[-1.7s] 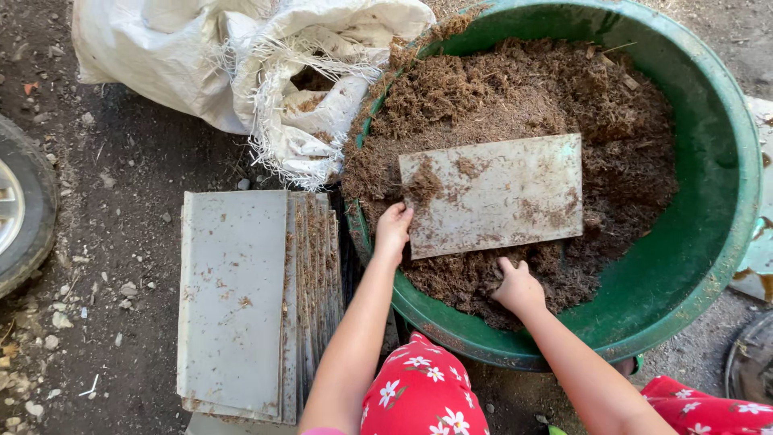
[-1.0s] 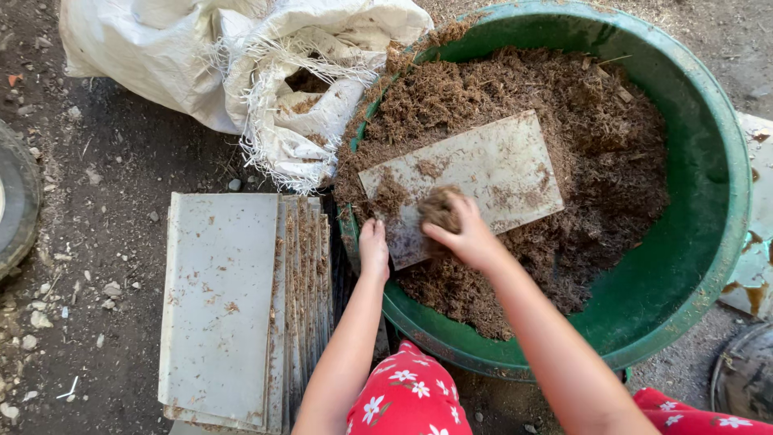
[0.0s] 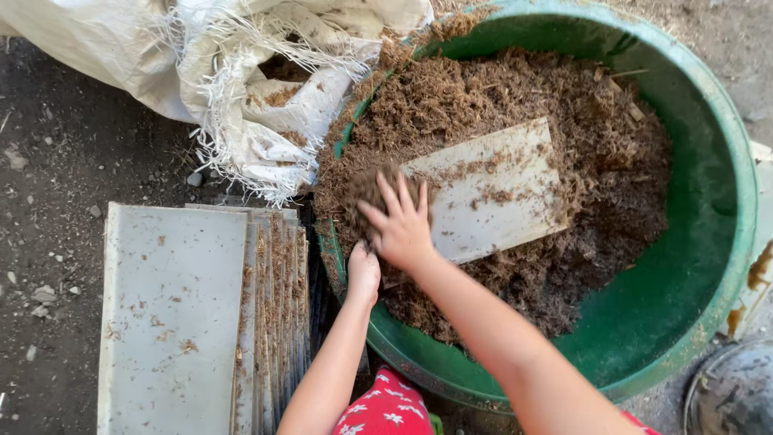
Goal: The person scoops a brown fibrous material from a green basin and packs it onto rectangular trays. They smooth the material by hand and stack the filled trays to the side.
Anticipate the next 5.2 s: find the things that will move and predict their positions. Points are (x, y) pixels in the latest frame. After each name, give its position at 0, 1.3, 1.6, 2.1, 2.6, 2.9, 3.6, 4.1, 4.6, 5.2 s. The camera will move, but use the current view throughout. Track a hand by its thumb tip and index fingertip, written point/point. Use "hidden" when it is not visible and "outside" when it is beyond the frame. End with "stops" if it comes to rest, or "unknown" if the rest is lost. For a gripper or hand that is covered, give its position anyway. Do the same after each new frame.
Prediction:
clump of brown fibrous material: (380, 199) (600, 216) (516, 285) (464, 249) (574, 189) (408, 234) hidden hidden hidden (465, 302)
left hand: (376, 243)/(379, 238) (377, 245)/(370, 242) (389, 241)/(384, 238) (390, 242)/(385, 239) (383, 247)/(380, 244) (384, 243)/(387, 240) (381, 256)/(380, 251) (372, 264)/(387, 263) (366, 268)/(391, 260) (382, 260)/(393, 251)
right hand: (381, 223)/(369, 200) (558, 241)/(577, 218) (492, 294)/(531, 265) (437, 281)/(456, 242) (554, 195)/(576, 180) (400, 243)/(399, 214) (369, 187)/(386, 148) (365, 143)/(375, 104) (469, 274)/(459, 247) (444, 331)/(472, 290)

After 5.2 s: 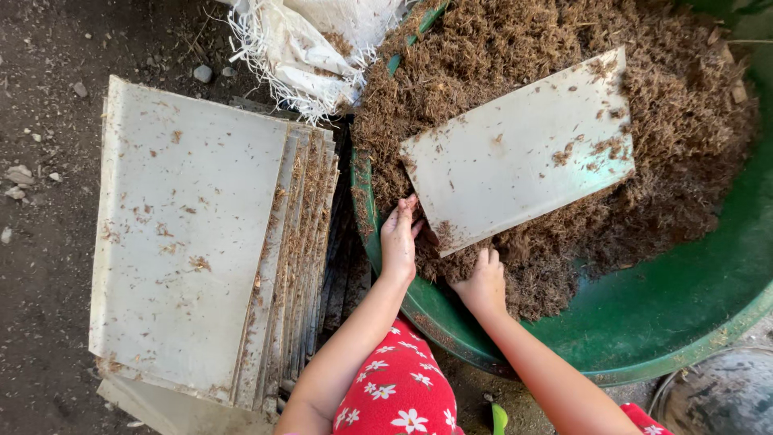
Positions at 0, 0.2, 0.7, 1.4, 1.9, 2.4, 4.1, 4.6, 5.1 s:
grey rectangular tray with fibre specks: (519, 151) (520, 151) (523, 152) (516, 172) (497, 160) (509, 57) (53, 369) (212, 318) (177, 315)
clump of brown fibrous material: (473, 260) (450, 264) (443, 213) (503, 82) hidden hidden hidden hidden hidden
left hand: (402, 202)/(413, 195) (402, 201)/(415, 191) (399, 204)/(419, 205) (429, 223)/(410, 201) (426, 215)/(412, 201) (466, 10)/(459, 16) outside (242, 399)/(248, 384) (235, 312)/(230, 289)
right hand: (447, 284)/(482, 249) (459, 291)/(470, 239) (422, 235)/(424, 203) (488, 114)/(479, 78) (585, 164)/(621, 144) outside unknown

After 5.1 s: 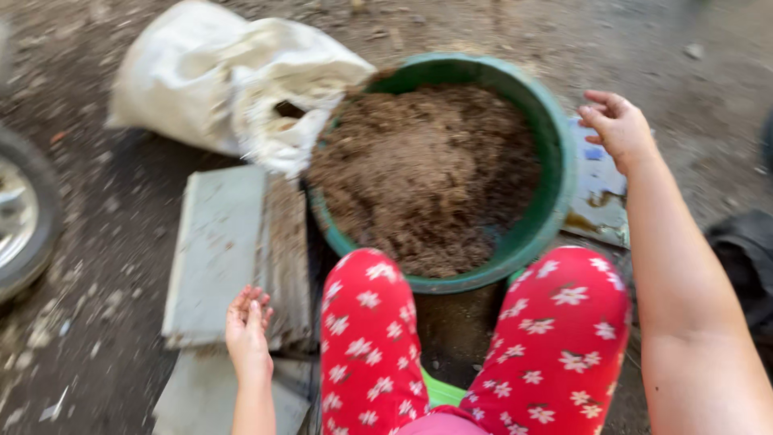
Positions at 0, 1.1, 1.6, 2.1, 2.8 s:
grey rectangular tray with brown wet stains: (598, 184) (609, 192) (685, 146) (551, 154) (415, 163)
left hand: (254, 305)/(250, 293) (362, 258)/(364, 250) (372, 248)/(374, 240) (382, 242)/(380, 230) (378, 246)/(376, 236)
right hand: (579, 118)/(583, 103) (629, 235)/(609, 247) (747, 151)/(751, 150) unknown

